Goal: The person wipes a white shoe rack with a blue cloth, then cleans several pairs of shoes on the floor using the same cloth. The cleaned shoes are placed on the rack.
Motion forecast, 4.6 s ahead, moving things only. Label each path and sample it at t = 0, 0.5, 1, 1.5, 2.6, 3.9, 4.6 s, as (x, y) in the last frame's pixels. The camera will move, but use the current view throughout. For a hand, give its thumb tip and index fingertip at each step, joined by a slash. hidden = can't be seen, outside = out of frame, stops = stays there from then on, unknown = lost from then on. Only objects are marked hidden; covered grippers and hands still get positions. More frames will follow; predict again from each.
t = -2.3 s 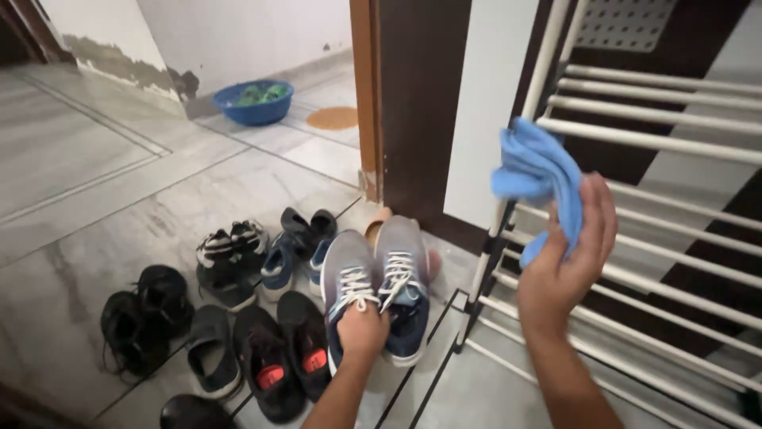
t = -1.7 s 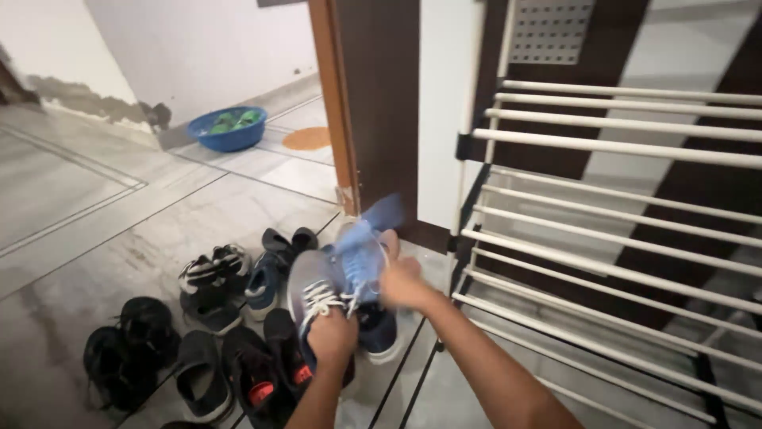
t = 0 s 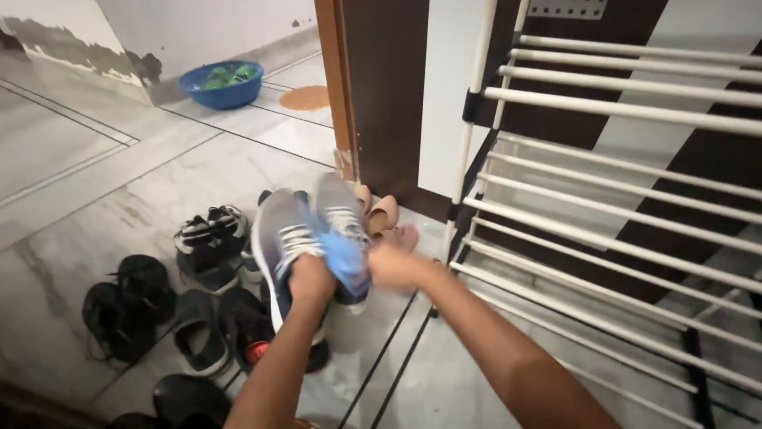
blue cloth: (342, 256) (466, 106) (563, 77) (479, 139) hidden (365, 371) (365, 371)
pair of grey and navy sneakers: (312, 247) (312, 263) (319, 274) (309, 283) (422, 356) (515, 280) (517, 277)
left hand: (330, 264)/(319, 264) (336, 280)/(337, 283) (338, 287)/(337, 287) (326, 299)/(324, 302) (405, 367)/(389, 350) (494, 299)/(483, 285) (472, 319)/(474, 296)
right hand: (369, 250)/(358, 248) (408, 163)/(416, 148) (429, 151)/(447, 118) (388, 204)/(390, 178) (431, 381)/(408, 384) (510, 312)/(537, 305) (506, 332)/(511, 310)

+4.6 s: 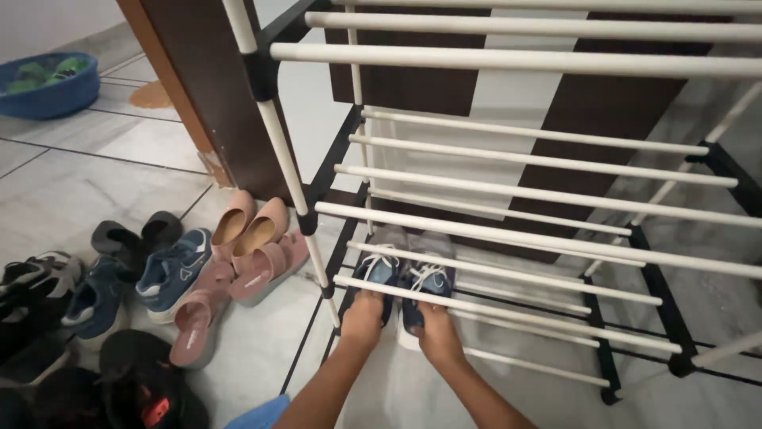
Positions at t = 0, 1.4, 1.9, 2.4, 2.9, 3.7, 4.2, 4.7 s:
blue cloth: (260, 416) outside (255, 398) (259, 363) (358, 36) (251, 231) (179, 268) (162, 231)
pair of grey and navy sneakers: (400, 281) (330, 337) stops
pair of black sneakers with red insoles: (113, 387) (161, 390) (173, 381) (186, 371) (202, 299) (232, 298) (239, 296) (206, 270)
left hand: (378, 320)/(377, 293) (176, 397)/(150, 398) (179, 398)/(146, 419) (173, 400)/(155, 414) (183, 365)/(159, 371) (208, 361)/(184, 362) (212, 343)/(190, 352) (181, 301)/(173, 316)
right hand: (413, 329)/(416, 303) outside (272, 399)/(256, 393) (260, 354)/(253, 333) (283, 159)/(290, 144) (303, 214)/(302, 205) (213, 247)/(221, 253) (223, 224)/(228, 216)

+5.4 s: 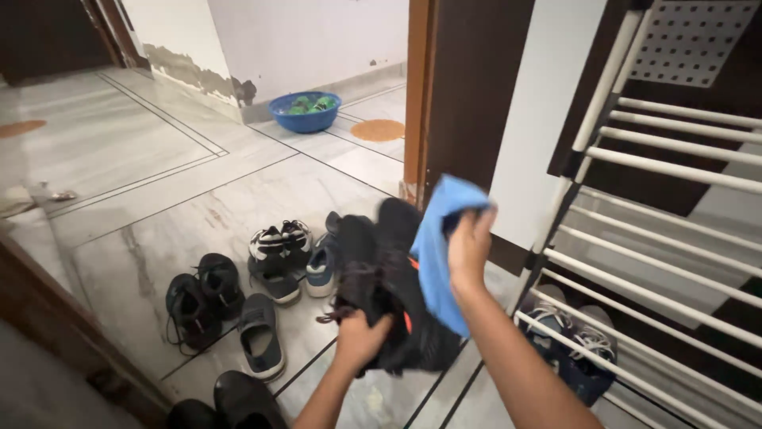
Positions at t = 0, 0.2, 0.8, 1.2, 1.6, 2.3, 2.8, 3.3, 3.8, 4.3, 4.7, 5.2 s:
blue cloth: (441, 244) (407, 224) (399, 203) (332, 253) (388, 306) (430, 251) (444, 253) (434, 296) (423, 338) stops
pair of black sneakers with red insoles: (391, 288) (401, 289) (398, 287) (400, 271) (393, 273) (400, 275) (394, 280) (386, 298) (484, 402) outside outside outside
left hand: (390, 314)/(371, 313) (398, 318)/(381, 317) (394, 318)/(389, 309) (391, 317)/(388, 309) (394, 313)/(384, 309) (403, 314)/(389, 304) (399, 317)/(386, 310) (393, 330)/(373, 326) (493, 424)/(469, 405) outside outside outside
right hand: (463, 209)/(464, 198) (417, 239)/(419, 224) (424, 218)/(410, 197) (338, 273)/(325, 268) (413, 277)/(383, 265) (468, 213)/(454, 194) (474, 261)/(463, 245) (418, 349)/(422, 325) outside outside outside outside

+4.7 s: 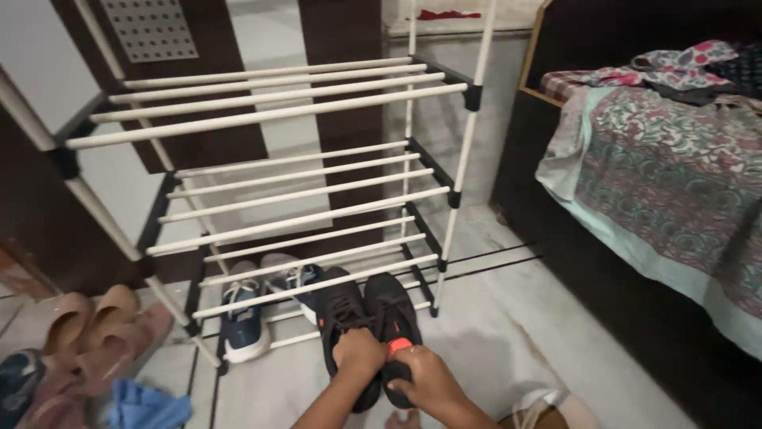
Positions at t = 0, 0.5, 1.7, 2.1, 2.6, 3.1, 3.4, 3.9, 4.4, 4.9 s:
pair of black sneakers with red insoles: (371, 331) (377, 309) (389, 304) (383, 287) (380, 272) (348, 300) (344, 299) (340, 282) stops
left hand: (383, 350)/(369, 347) (395, 335)/(376, 336) (386, 394)/(388, 382) (383, 354)/(386, 337) (387, 332)/(385, 314) (362, 361)/(361, 348) (353, 364)/(354, 351) (340, 333)/(343, 325) (338, 324)/(338, 317) (333, 328)/(336, 315)
right hand: (392, 388)/(392, 360) (402, 369)/(400, 344) (414, 334)/(416, 315) (411, 316)/(409, 297) (411, 306)/(407, 287) (383, 336)/(378, 315) (374, 330)/(373, 312) (373, 312)/(371, 292) (362, 314)/(362, 294) (368, 317)/(365, 297)

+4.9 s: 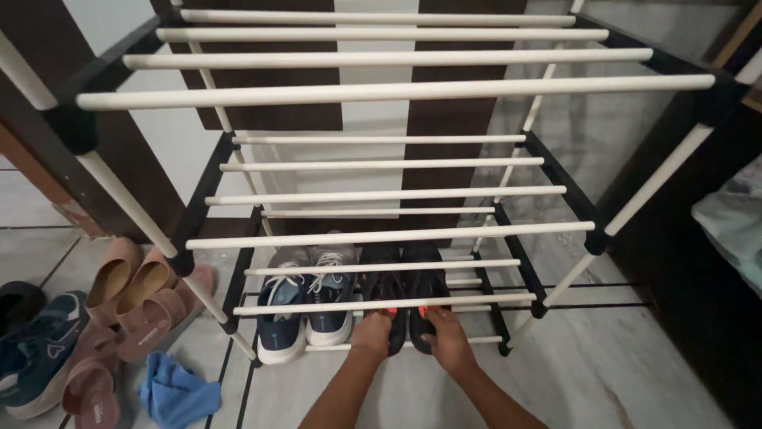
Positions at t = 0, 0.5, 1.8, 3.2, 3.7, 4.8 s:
pair of black sneakers with red insoles: (404, 292) (407, 297) (397, 315) stops
pair of pink sandals: (123, 354) (123, 354) (123, 354) (130, 340) (126, 350) outside
left hand: (381, 337)/(386, 321) (366, 357)/(374, 319) outside (152, 408)/(131, 384) (155, 423)/(133, 395) outside
right hand: (426, 337)/(426, 311) (425, 348)/(422, 309) outside (184, 371)/(167, 348) (181, 370)/(163, 357) outside

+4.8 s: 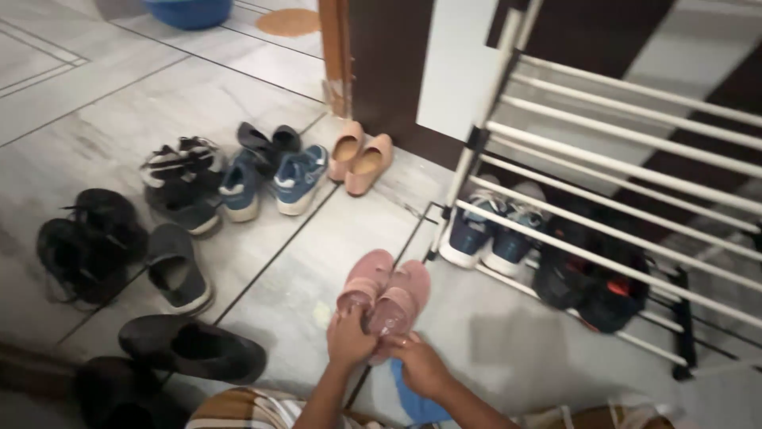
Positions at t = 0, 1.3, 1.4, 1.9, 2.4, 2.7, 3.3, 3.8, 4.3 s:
blue cloth: (413, 397) (405, 295) (423, 271) (399, 286) (391, 278) (389, 271) (390, 254) (388, 247) (365, 235)
pair of pink sandals: (385, 298) (371, 311) (378, 309) (377, 309) (381, 314) (381, 316) (373, 311) (365, 299) (342, 282)
left hand: (374, 333)/(365, 308) (382, 331)/(370, 316) (380, 332)/(370, 316) (387, 330)/(378, 315) (389, 331)/(383, 313) (387, 331)/(383, 312) (381, 327)/(374, 304) (365, 295)/(354, 293) (344, 278)/(333, 286)
right hand: (410, 364)/(377, 352) (427, 316)/(417, 300) (433, 301)/(425, 289) (419, 292)/(398, 276) (409, 281)/(396, 273) (409, 289)/(394, 282) (403, 273)/(395, 268) (405, 268)/(388, 253) (379, 246)/(368, 237)

